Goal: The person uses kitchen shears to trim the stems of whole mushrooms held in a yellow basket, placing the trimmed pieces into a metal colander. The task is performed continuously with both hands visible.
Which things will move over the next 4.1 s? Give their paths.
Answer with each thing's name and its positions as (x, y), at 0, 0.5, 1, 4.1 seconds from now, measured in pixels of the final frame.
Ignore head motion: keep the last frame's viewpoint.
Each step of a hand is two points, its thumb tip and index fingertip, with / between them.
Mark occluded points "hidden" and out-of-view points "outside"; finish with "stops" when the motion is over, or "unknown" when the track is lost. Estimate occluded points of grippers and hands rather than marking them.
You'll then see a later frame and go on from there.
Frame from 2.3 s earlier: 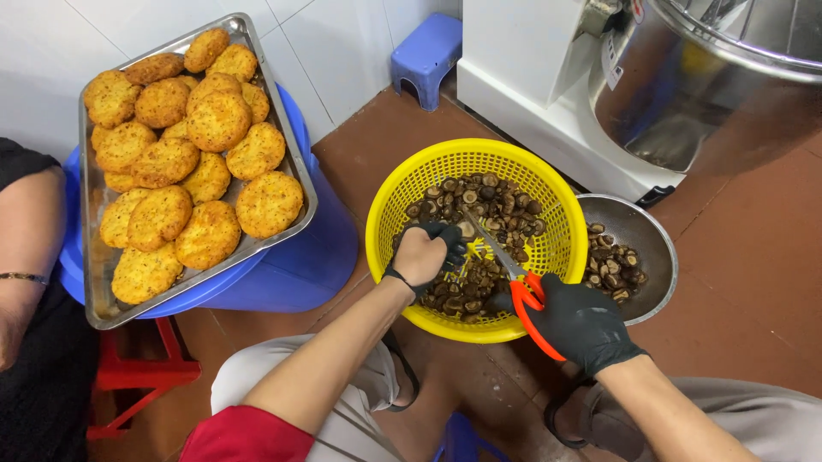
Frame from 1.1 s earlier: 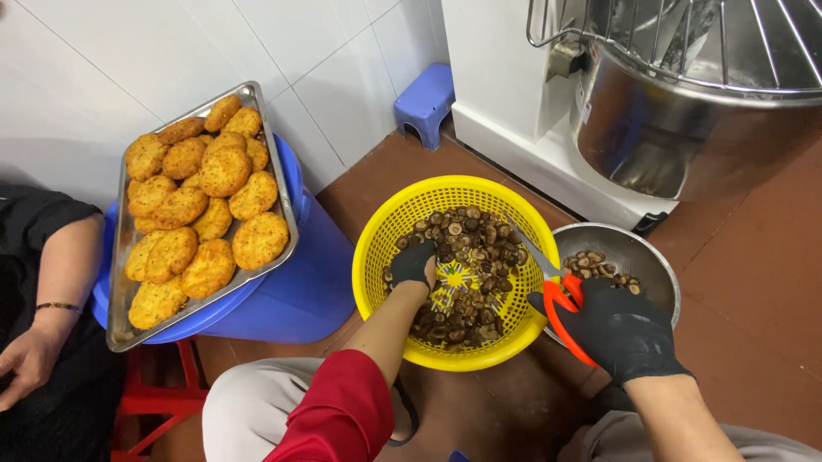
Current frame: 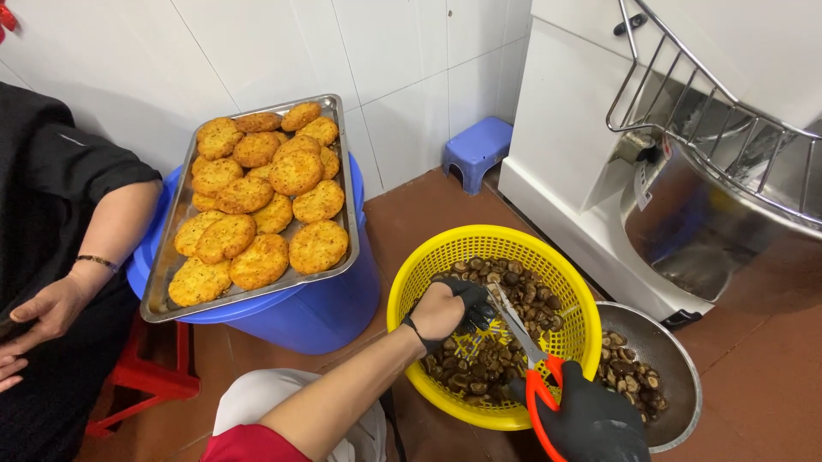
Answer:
orange-handled kitchen shears: (537, 359) (528, 370) (556, 388) (529, 386)
left hand: (484, 290)/(491, 311) (477, 298)/(483, 314) (451, 297)/(450, 308) (483, 300)/(490, 307)
right hand: (522, 372)/(555, 375) (513, 393)/(549, 383) (528, 395)/(564, 419) (569, 398)/(536, 392)

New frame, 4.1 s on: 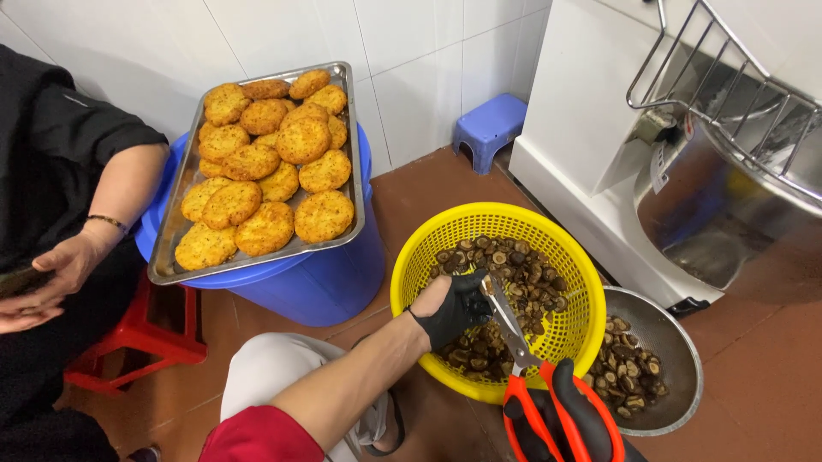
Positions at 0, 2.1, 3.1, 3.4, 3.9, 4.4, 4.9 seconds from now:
orange-handled kitchen shears: (525, 362) (543, 364) (526, 361) (522, 359) (543, 371) (564, 367) (558, 359)
brown mushroom: hidden (467, 292) (487, 294) (481, 292) (457, 272) hidden hidden
left hand: (483, 276)/(490, 284) (460, 300)/(465, 287) (478, 307)/(483, 292) (476, 301)/(478, 293) (456, 268)/(460, 267) (577, 285)/(577, 276) (466, 276)/(460, 280)
right hand: (565, 374)/(532, 368) (534, 398)/(567, 404) (518, 379)/(547, 369) (508, 383)/(547, 391) (527, 390)/(565, 389) (540, 380)/(575, 390) (540, 367)/(573, 381)

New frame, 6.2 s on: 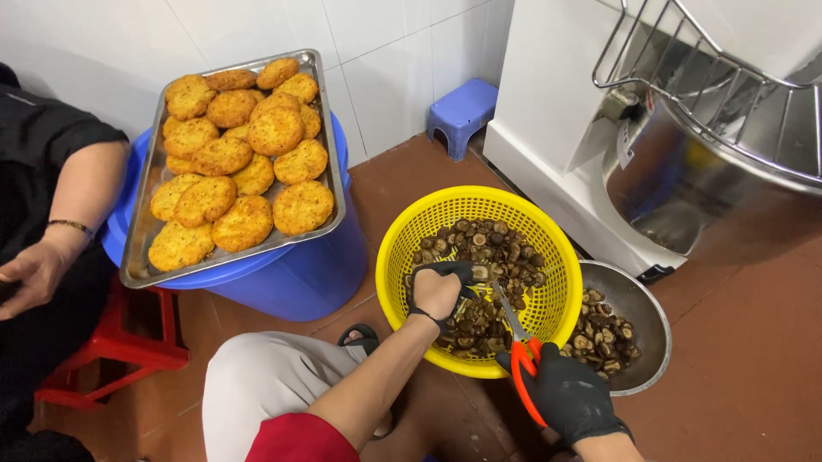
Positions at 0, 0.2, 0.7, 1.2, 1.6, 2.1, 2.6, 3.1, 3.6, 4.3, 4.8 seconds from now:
orange-handled kitchen shears: (520, 336) (522, 348) (550, 354) (568, 337) (527, 317) (520, 316) (526, 331) (544, 347) (537, 349) (531, 320) (528, 326)
brown mushroom: (479, 272) (500, 256) hidden hidden hidden hidden hidden hidden hidden hidden hidden
brown mushroom: hidden hidden hidden (493, 255) (484, 253) (480, 255) (474, 260) (626, 278) hidden hidden hidden
left hand: (457, 279)/(455, 289) (489, 258)/(492, 249) (503, 243)/(498, 238) (489, 257)/(486, 255) (472, 260)/(474, 254) (474, 255)/(480, 261) (466, 257)/(470, 265) (587, 247)/(577, 242) (442, 307)/(431, 313) (479, 260)/(487, 279) (482, 265)/(488, 284)
right hand: (505, 358)/(542, 376) (521, 360)/(541, 368) (544, 350)/(566, 359) (563, 340)/(579, 339) (521, 338)/(545, 325) (515, 342)/(541, 328) (521, 348)/(549, 354) (541, 366)/(562, 359) (531, 374)/(551, 359) (525, 341)/(554, 346) (518, 347)/(552, 357)

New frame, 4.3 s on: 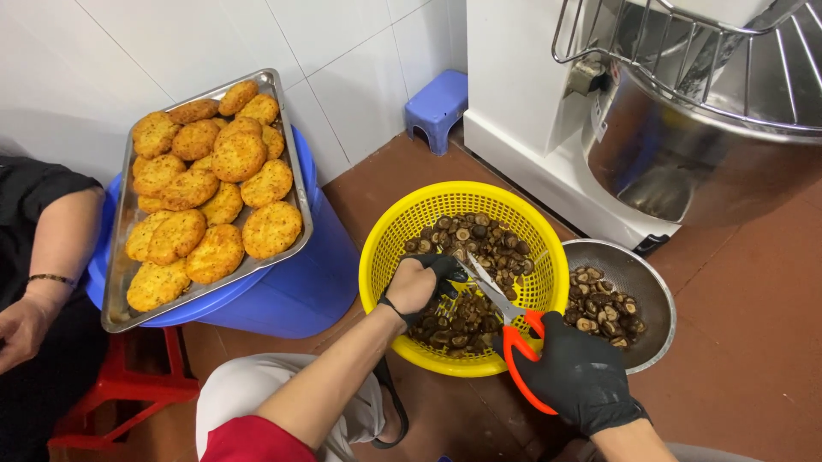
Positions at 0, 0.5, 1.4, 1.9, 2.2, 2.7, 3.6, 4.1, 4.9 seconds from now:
orange-handled kitchen shears: (511, 313) (510, 319) (521, 331) (521, 322) (510, 314) (507, 307) (506, 312) (504, 315) (526, 322)
brown mushroom: hidden hidden hidden hidden hidden (455, 251) (453, 263) (455, 260) (546, 253)
left hand: (453, 258)/(464, 276) (457, 262)/(466, 280) (538, 248)/(532, 260) (416, 295)/(414, 303) (431, 278)/(427, 276) (450, 243)/(454, 250) (444, 254)/(449, 261) (453, 263)/(454, 259) (500, 239)/(503, 228)
right hand: (506, 336)/(539, 336) (502, 343)/(539, 348) (517, 346)/(547, 346) (516, 334)/(543, 344) (508, 334)/(535, 336) (498, 333)/(530, 320) (489, 344)/(536, 338) (489, 344)/(533, 345) (516, 333)/(544, 343)

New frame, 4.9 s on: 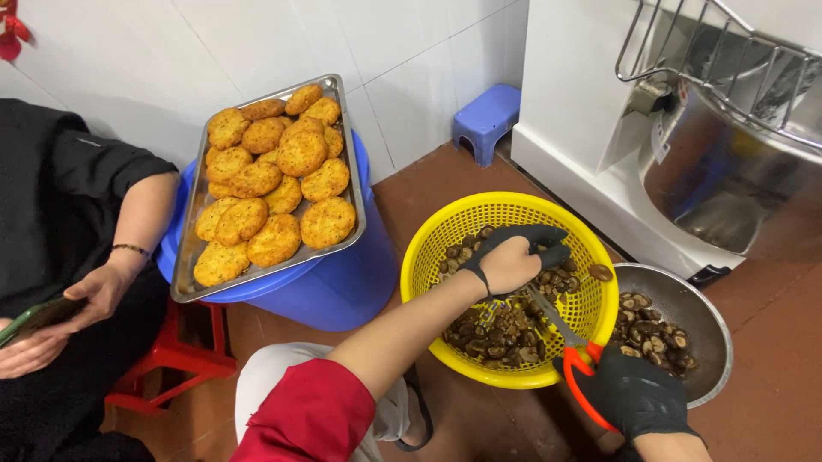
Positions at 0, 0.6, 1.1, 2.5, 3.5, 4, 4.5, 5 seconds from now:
orange-handled kitchen shears: (573, 341) (569, 345) (543, 329) (568, 345) (548, 373) (551, 364) (561, 357) (543, 339)
brown mushroom: hidden hidden (499, 255) (485, 269) hidden hidden hidden hidden
left hand: (552, 254)/(554, 244) (452, 312)/(458, 304) (493, 253)/(494, 249) (483, 271)/(486, 277) (582, 290)/(572, 299) (454, 267)/(444, 271) (475, 279)/(468, 287) (480, 253)/(482, 270)
right hand: (563, 351)/(590, 365) (559, 350)/(585, 386) (531, 346)/(564, 347) (558, 361)/(588, 370) (553, 381)/(575, 378) (550, 381)/(573, 378) (558, 367)/(587, 385) (530, 358)/(570, 374)

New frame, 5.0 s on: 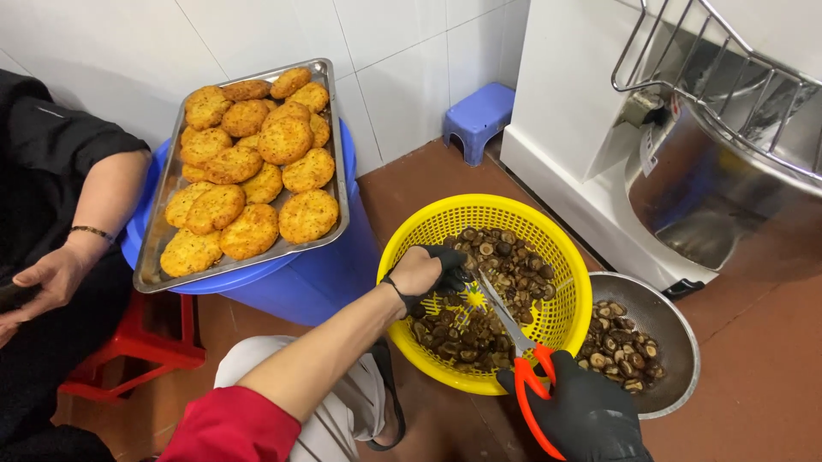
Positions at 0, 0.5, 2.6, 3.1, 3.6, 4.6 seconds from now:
left hand: (466, 255)/(466, 272) (465, 264)/(469, 283) (500, 289)/(491, 303) (457, 262)/(480, 240) (452, 262)/(445, 269) (461, 276)/(466, 282)
right hand: (510, 366)/(548, 383) (498, 363)/(536, 362) unknown

